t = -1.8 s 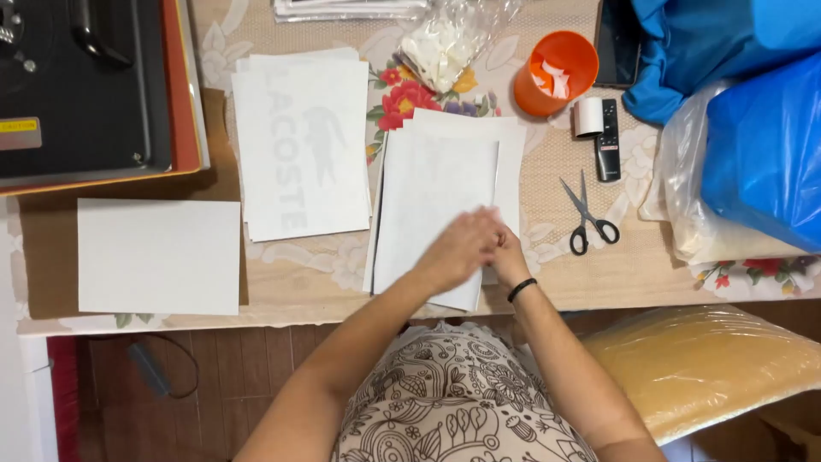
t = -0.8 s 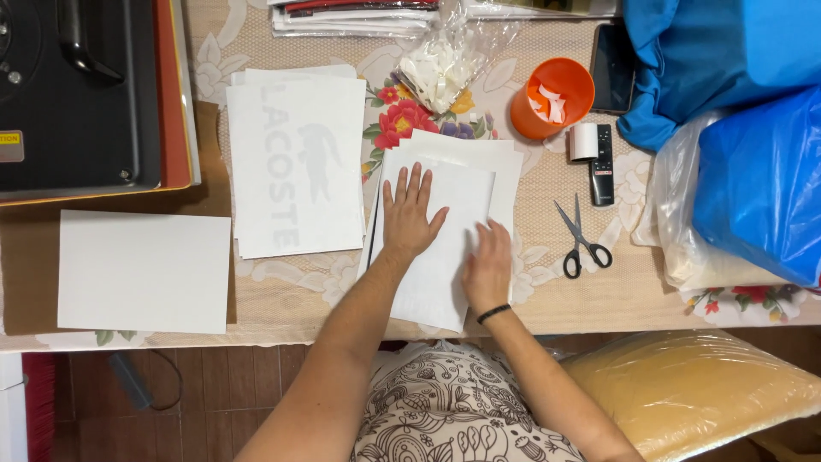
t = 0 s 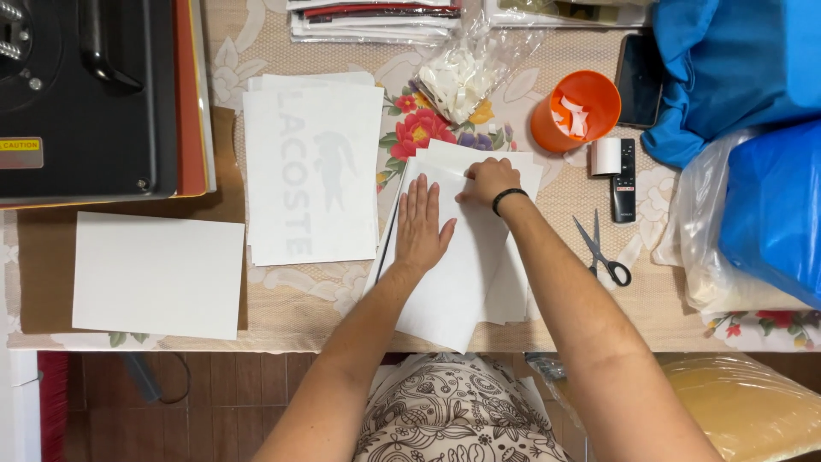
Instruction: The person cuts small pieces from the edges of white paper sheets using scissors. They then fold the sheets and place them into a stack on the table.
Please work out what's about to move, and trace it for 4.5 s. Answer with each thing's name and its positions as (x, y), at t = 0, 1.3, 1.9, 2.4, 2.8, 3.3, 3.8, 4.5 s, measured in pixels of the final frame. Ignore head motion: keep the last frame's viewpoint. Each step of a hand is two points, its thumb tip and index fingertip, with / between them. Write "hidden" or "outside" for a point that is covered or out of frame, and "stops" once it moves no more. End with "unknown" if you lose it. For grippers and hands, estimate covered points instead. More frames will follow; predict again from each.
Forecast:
white paper sheets with dark layer between: (449, 257) (540, 317) (497, 235) (321, 243) (339, 223) (330, 221) (427, 201) (520, 165)
left hand: (455, 218)/(436, 184) outside (458, 430)/(490, 383) outside/(510, 423) outside/(514, 390) outside/(529, 411) (481, 448)/(513, 394) (472, 336)/(527, 358)
right hand: (456, 197)/(469, 178) outside (522, 456)/outside outside (552, 458)/(531, 458) (526, 433)/(550, 444) (533, 402)/(540, 427) outside

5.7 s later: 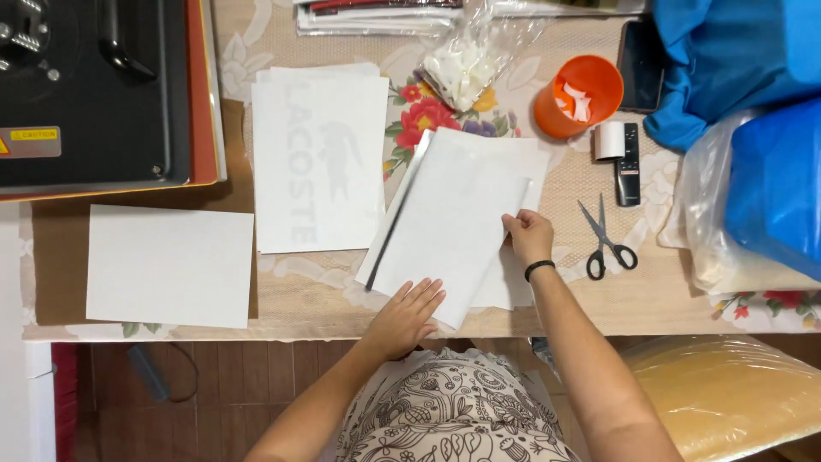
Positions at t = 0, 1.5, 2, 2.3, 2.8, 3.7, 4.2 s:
white paper sheets with dark layer between: (452, 234) (453, 234) (453, 238) (455, 235) (453, 237) (459, 249) (469, 247)
left hand: (437, 328)/(446, 295) (470, 194)/(473, 164) (471, 193)/(472, 163) (476, 191)/(471, 159) (476, 185)/(471, 152) (463, 177)/(458, 173) (437, 183)/(442, 169)
right hand: (507, 218)/(509, 219) (466, 212)/(475, 178) (510, 195)/(536, 190) (515, 187)/(515, 187) (512, 189)/(515, 188) (527, 202)/(532, 200) (539, 190)/(542, 186)

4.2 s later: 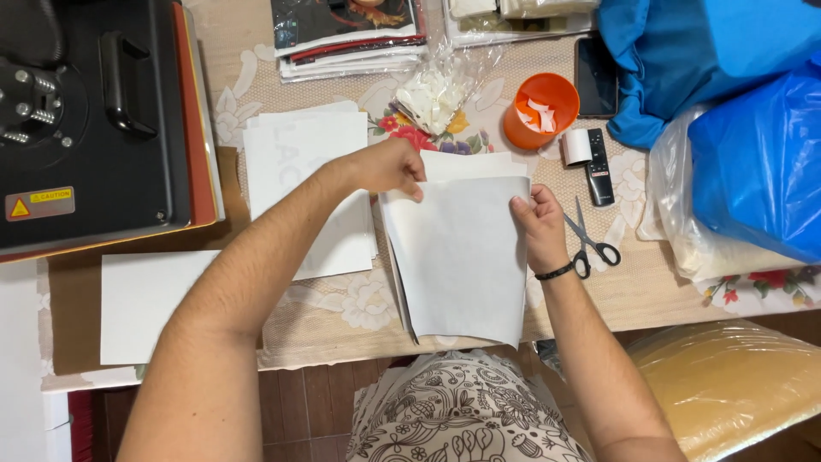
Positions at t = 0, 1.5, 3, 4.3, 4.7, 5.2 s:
small white tape piece: hidden hidden hidden (507, 228) (474, 241) (454, 236)
left hand: (420, 200)/(424, 187) (432, 276)/(414, 241) (481, 266)/(476, 246) (506, 232)/(502, 190) (477, 246)/(486, 213) (455, 255)/(461, 217)
right hand: (516, 196)/(520, 193) (453, 268)/(466, 236) (523, 118)/(521, 116) (579, 273)/(581, 247) (584, 269)/(588, 236) (587, 273)/(590, 248)

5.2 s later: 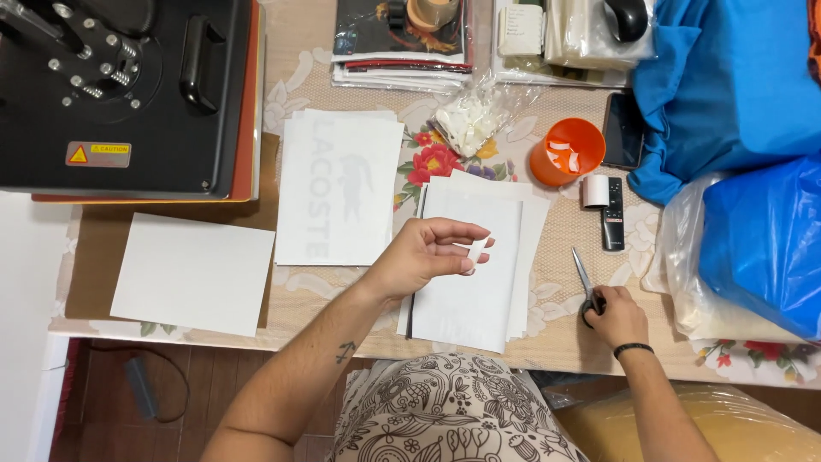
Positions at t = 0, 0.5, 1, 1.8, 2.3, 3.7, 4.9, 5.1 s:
black-handled scissors: (589, 290) (526, 317) (516, 303) (543, 307) (598, 294) stops
small white tape piece: (476, 250) (469, 256) (463, 257) (461, 251) hidden (523, 243) (514, 233) (466, 211)
small white tape piece: hidden hidden hidden (469, 235) (589, 263) hidden hidden hidden
left hand: (474, 268)/(485, 235) (464, 267)/(477, 241) (454, 269)/(472, 237) (460, 256)/(471, 222) (585, 268)/(591, 262) (523, 235)/(523, 222) (501, 235)/(502, 234) (455, 217)/(458, 213)
right hand: (588, 314)/(594, 291) (516, 356)/(518, 335) (503, 338)/(509, 321) (533, 348)/(533, 319) (579, 318)/(602, 300) (528, 246)/(529, 243) (525, 243)/(524, 245) (519, 204)/(519, 209)

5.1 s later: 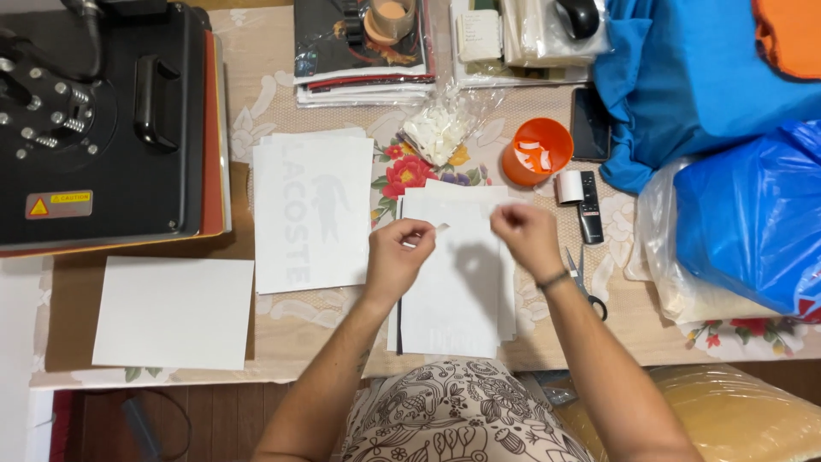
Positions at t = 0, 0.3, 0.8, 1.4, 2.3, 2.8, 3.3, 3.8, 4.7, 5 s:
white paper sheets with dark layer between: (449, 272) (449, 272) (449, 272) (449, 280) (452, 273) (436, 281) stops
small white tape piece: (441, 228) (439, 238) (482, 276) (508, 247) (533, 208) (518, 206) (501, 233) (496, 218) stops
left hand: (430, 235)/(434, 231) (429, 243)/(433, 238) (473, 276)/(476, 279) (414, 261)/(386, 253) (398, 266)/(374, 236) (485, 227)/(484, 221) (490, 216)/(491, 215) stops
right hand: (494, 214)/(495, 217) (484, 164)/(483, 167) (494, 274)/(485, 280) (487, 262)/(512, 249) (511, 224)/(535, 216) (489, 233)/(518, 215) (506, 232)/(508, 230) (497, 220)/(500, 221) (494, 219)/(521, 201) (496, 221)/(501, 220)

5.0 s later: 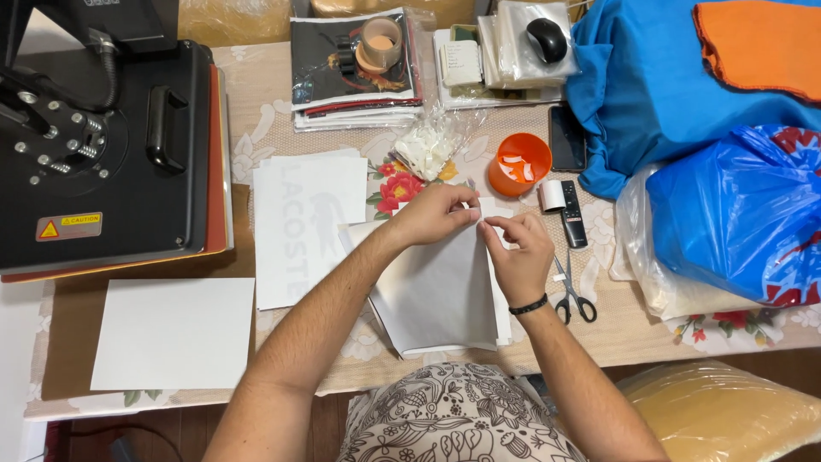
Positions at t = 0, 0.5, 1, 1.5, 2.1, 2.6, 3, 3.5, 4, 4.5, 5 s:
white paper sheets with dark layer between: (430, 282) (429, 281) (429, 266) (437, 273) (436, 265) (436, 265) (436, 265) (436, 265) (436, 265) (437, 265) (433, 271)
small white tape piece: (559, 277) (559, 277) (559, 277) (558, 275) (522, 246) (512, 270) (518, 275) (519, 287) (540, 284) (502, 267) (502, 275)
left hand: (476, 215)/(478, 214) (479, 219)/(476, 213) (470, 190)/(470, 184) (473, 202)/(465, 177) (494, 246)/(497, 252) (495, 276)/(500, 274) (501, 288)/(509, 283) (499, 302)/(505, 305) (479, 192)/(475, 193) (406, 309)/(374, 311) (401, 317)/(394, 305)
right hand: (483, 223)/(488, 221) (477, 222)/(479, 222) (551, 299)/(555, 288) (550, 280)/(553, 275) (514, 257)/(520, 249) (511, 278)/(513, 269) (514, 279)/(516, 270) (513, 296)/(503, 298) (529, 301)/(528, 293) (480, 301)/(497, 277) (477, 302)/(502, 280)

